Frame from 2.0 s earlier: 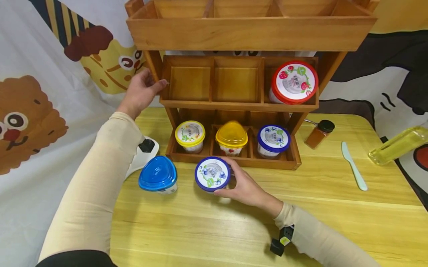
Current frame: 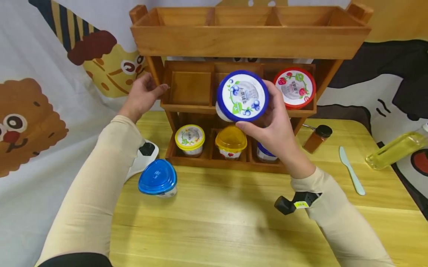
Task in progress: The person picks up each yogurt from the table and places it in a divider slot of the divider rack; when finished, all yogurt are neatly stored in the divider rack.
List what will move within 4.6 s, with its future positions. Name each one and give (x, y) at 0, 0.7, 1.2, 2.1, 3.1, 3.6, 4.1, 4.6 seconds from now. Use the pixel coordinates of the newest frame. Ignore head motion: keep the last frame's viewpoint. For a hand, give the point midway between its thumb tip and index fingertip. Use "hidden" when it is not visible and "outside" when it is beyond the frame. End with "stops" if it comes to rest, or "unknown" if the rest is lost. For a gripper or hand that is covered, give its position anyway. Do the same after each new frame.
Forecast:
round blueberry yogurt cup with dark blue rim: (242, 97) (243, 83) (235, 84) (239, 87) stops
right hand: (249, 101) (249, 87) (242, 88) (244, 85) (226, 102) (192, 135) (173, 161) (165, 174)

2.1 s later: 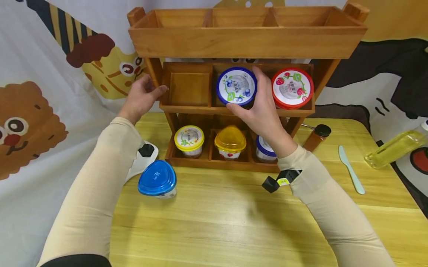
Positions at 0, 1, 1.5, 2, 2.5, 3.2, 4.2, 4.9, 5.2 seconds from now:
yogurt cup with triangular blue lid: (158, 180) (158, 180) (158, 180) (158, 180) (158, 180) (158, 179) (164, 175) (181, 148) (181, 134)
right hand: (242, 86) (224, 103) (191, 136) (172, 162) (164, 175) (161, 177) (167, 174) (185, 148) (187, 134)

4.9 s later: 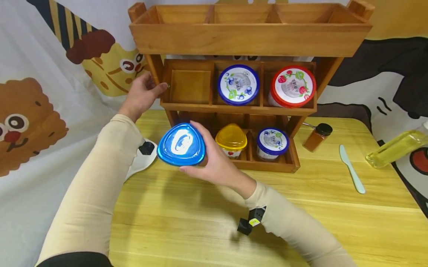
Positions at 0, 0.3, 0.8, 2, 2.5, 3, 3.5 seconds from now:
yogurt cup with triangular blue lid: (182, 146) (182, 132) (182, 98) (179, 84) stops
right hand: (186, 146) (188, 131) (188, 98) (184, 82) (184, 82) (185, 78) (203, 85)

